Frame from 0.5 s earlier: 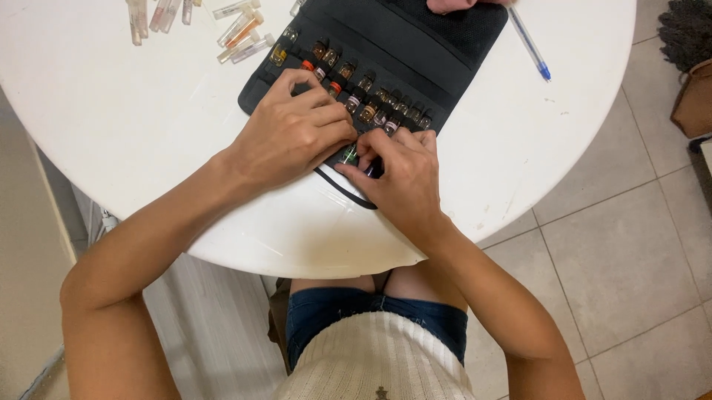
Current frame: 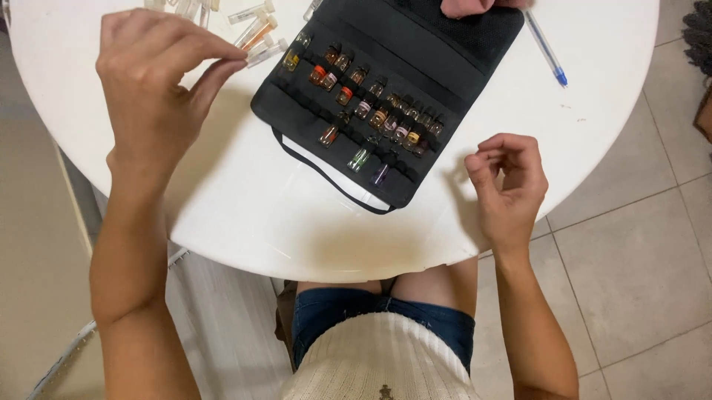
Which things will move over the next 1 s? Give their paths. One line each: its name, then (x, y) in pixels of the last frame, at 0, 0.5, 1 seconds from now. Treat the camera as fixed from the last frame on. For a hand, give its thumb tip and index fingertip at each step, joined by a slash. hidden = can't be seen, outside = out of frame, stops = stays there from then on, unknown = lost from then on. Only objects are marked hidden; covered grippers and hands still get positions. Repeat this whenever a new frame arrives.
left hand: (252, 50)/(234, 55) (253, 78)/(240, 83) (274, 166)/(258, 175)
right hand: (470, 153)/(485, 144) (449, 168)/(460, 160) (432, 194)/(443, 182)

